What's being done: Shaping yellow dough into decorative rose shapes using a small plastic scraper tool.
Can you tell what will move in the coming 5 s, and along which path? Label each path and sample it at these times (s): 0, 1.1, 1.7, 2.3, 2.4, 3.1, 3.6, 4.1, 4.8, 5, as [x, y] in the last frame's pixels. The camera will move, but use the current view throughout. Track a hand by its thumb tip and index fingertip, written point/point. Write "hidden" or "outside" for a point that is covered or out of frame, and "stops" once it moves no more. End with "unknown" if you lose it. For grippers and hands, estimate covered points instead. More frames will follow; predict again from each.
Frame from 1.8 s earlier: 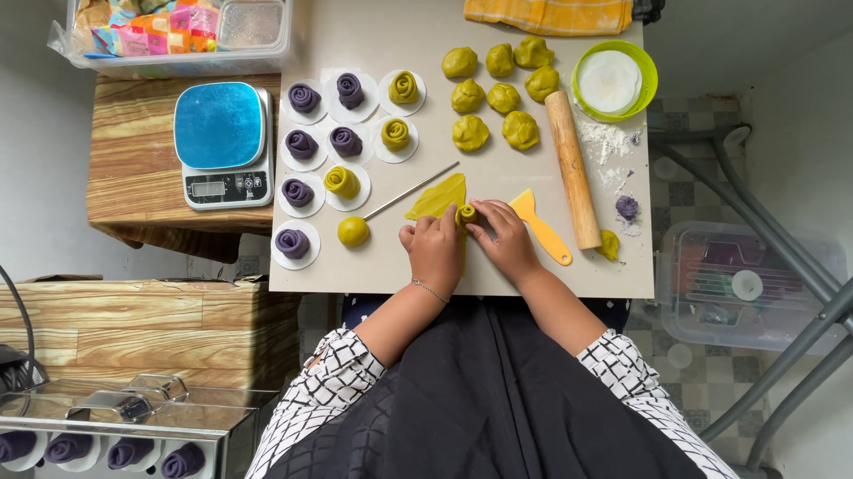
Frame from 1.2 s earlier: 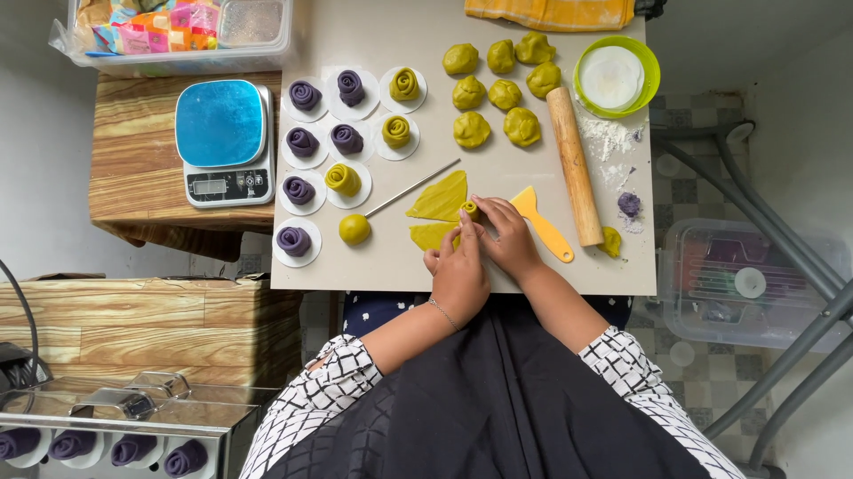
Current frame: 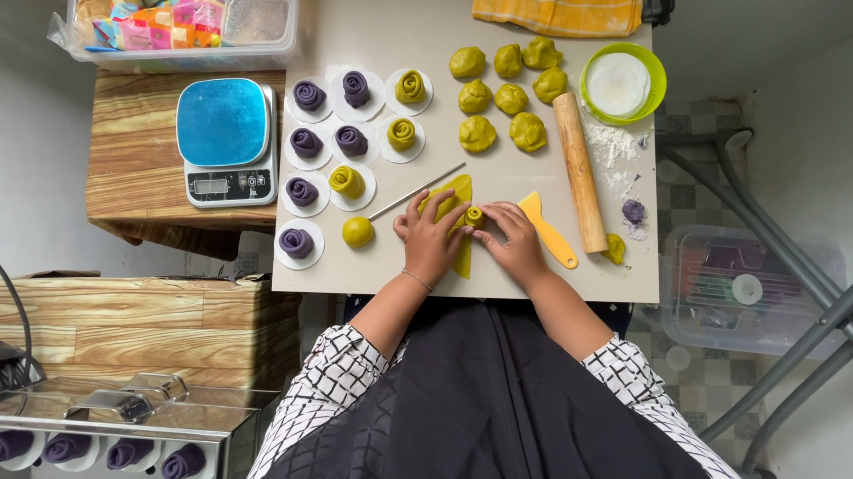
yellow plastic scraper: [546, 229] [546, 229] [546, 229] [546, 229] [546, 229] [546, 229] [546, 229] [518, 218] [540, 228] [540, 234]
left hand: [468, 227]/[466, 208] [469, 226]/[466, 213] [469, 227]/[465, 212] [466, 220]/[468, 207] [467, 219]/[469, 208] [478, 227]/[468, 213] [430, 238]/[437, 224] [444, 264]/[440, 233] [431, 261]/[428, 233] [448, 277]/[451, 249]
right hand: [472, 232]/[479, 207] [477, 233]/[488, 204] [491, 227]/[493, 207] [493, 227]/[491, 210] [491, 228]/[488, 210] [482, 234]/[485, 208] [517, 213]/[516, 202] [505, 214]/[500, 209] [553, 251]/[556, 239] [552, 254]/[559, 242]

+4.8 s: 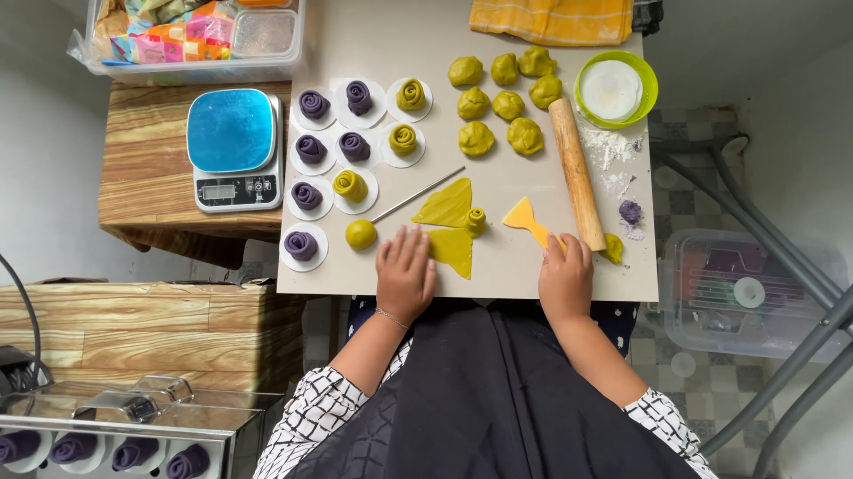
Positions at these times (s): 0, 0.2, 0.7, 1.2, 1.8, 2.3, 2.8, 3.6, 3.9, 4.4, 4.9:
yellow plastic scraper: [536, 228] [536, 234] [530, 272] [509, 291] [491, 286] [479, 279] [490, 276] [476, 275] [470, 279] [456, 275] [452, 275]
left hand: [431, 262]/[428, 234] [447, 278]/[450, 250] [444, 269]/[436, 237] [442, 270]/[433, 238] [438, 270]/[426, 240] [438, 273]/[425, 240] [439, 272]/[426, 239] [431, 270]/[421, 239] [413, 257]/[413, 236] [417, 263]/[411, 236] [418, 263]/[410, 237]
right hand: [549, 252]/[553, 239] [549, 255]/[555, 243] [548, 288]/[543, 267] [529, 314]/[527, 290] [510, 311]/[512, 288] [495, 302]/[498, 279] [508, 306]/[506, 281] [498, 304]/[493, 279] [496, 310]/[492, 287] [478, 303]/[477, 284] [477, 310]/[473, 288]

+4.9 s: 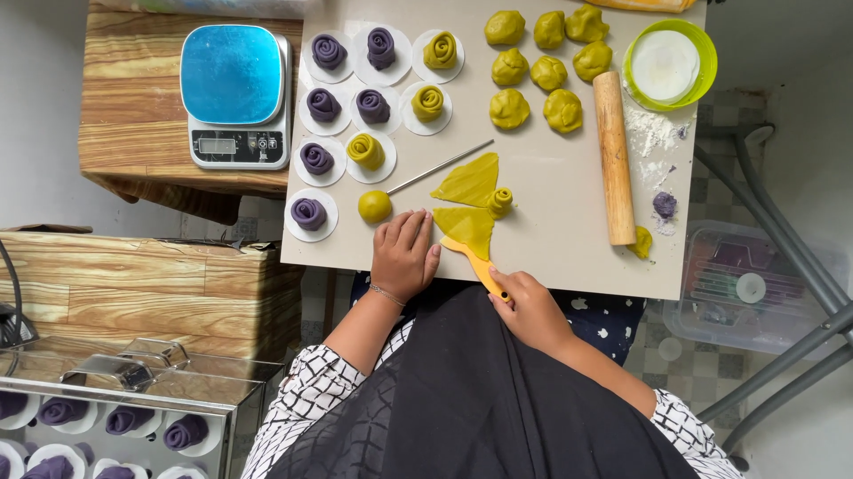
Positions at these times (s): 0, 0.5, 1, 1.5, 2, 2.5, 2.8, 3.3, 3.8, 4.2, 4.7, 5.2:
yellow plastic scraper: [477, 263] [467, 259] [456, 249] [454, 253] [496, 278] [536, 260] [524, 258] [517, 255] [510, 258] [510, 255] [505, 252] [501, 250]
left hand: [438, 245]/[431, 215] [438, 246]/[430, 214] [438, 247]/[428, 215] [439, 249]/[432, 214] [447, 262]/[451, 222] [456, 269]/[464, 233] [455, 269]/[463, 231] [470, 269]/[468, 231] stops
right hand: [495, 298]/[493, 274] [484, 293]/[483, 276] [468, 284]/[468, 266] [475, 295]/[473, 276] [530, 298]/[522, 278] [568, 284]/[567, 266] [553, 281]/[550, 262] [543, 277]/[542, 260] [538, 283]/[535, 265] [539, 276]/[536, 261] [535, 273]/[531, 257] [524, 269]/[521, 252]

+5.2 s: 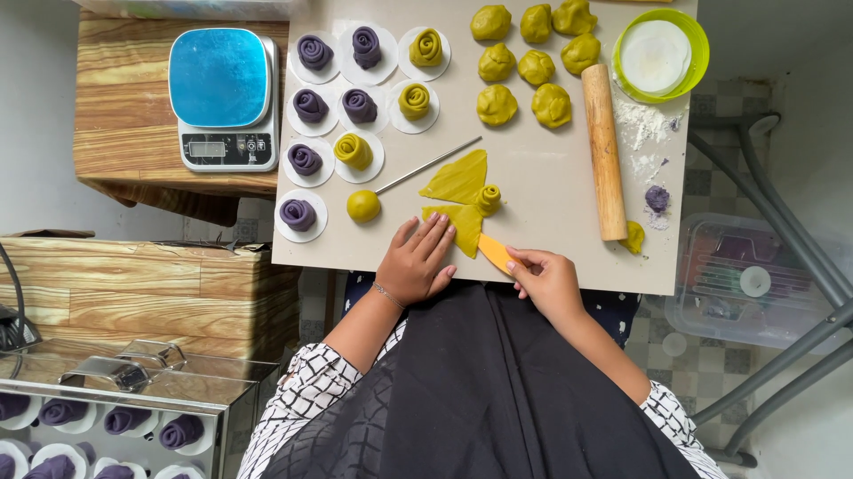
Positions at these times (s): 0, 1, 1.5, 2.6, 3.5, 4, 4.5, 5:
yellow plastic scraper: [489, 247] [483, 252] [486, 253] [551, 258] [570, 219] stops
left hand: [456, 268]/[456, 228] [413, 226]/[413, 230] [411, 228]/[405, 219] [434, 221]/[423, 203] [447, 223]/[440, 202] [454, 216]/[441, 201] [464, 223]/[449, 205] [471, 218]/[455, 192]
right hand: [512, 266]/[510, 249] [496, 254]/[493, 239] [498, 254]/[494, 240] [577, 277]/[575, 260] [462, 273]/[490, 247] [486, 245]/[487, 235] [486, 250]/[483, 238] [512, 231]/[506, 220]

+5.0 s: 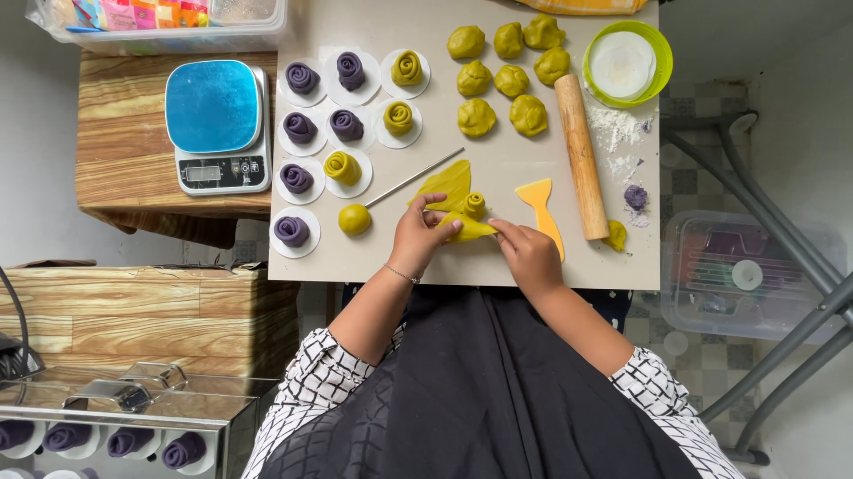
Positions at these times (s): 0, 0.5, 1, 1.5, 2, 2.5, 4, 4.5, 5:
flat yellow dough triangle: [465, 228] [467, 220] [470, 221] [472, 218] [475, 212] [474, 214] [471, 207] stops
left hand: [460, 223]/[444, 200] [460, 223]/[443, 184] [454, 221]/[452, 186] [459, 221]/[464, 200] [455, 210]/[457, 200] [459, 214]/[460, 205] [454, 203]/[462, 193] [451, 205]/[455, 196] [447, 200]/[451, 194]
right hand: [500, 233]/[493, 223] [494, 228]/[495, 213] [492, 226]/[499, 211] [488, 227]/[492, 216] [497, 196]/[497, 198] [486, 216]/[490, 211] [474, 211]/[484, 188] [466, 214]/[478, 184] [463, 218]/[473, 189]

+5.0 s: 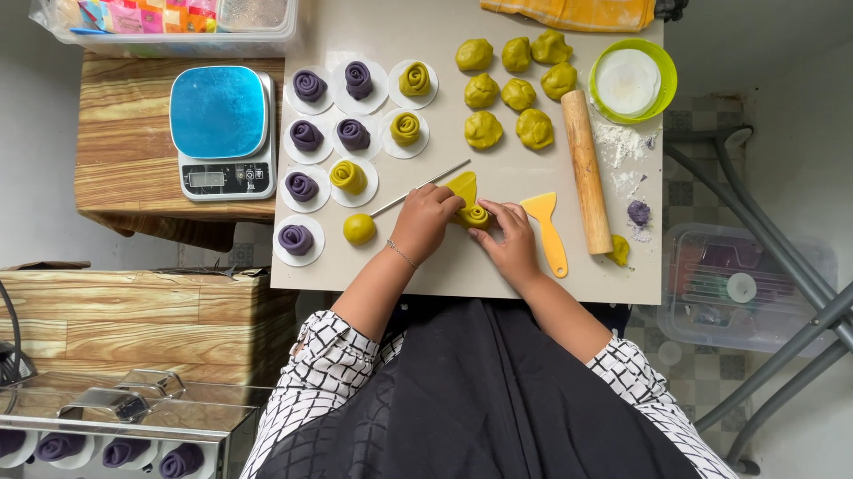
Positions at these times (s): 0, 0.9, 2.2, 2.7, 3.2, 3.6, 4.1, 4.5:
left hand: [453, 212]/[458, 207] [460, 246]/[468, 205] [457, 240]/[474, 206] [468, 230]/[473, 204] [472, 227]/[475, 203] [482, 226]/[478, 204] [477, 226]/[473, 205] [470, 228]/[469, 210]

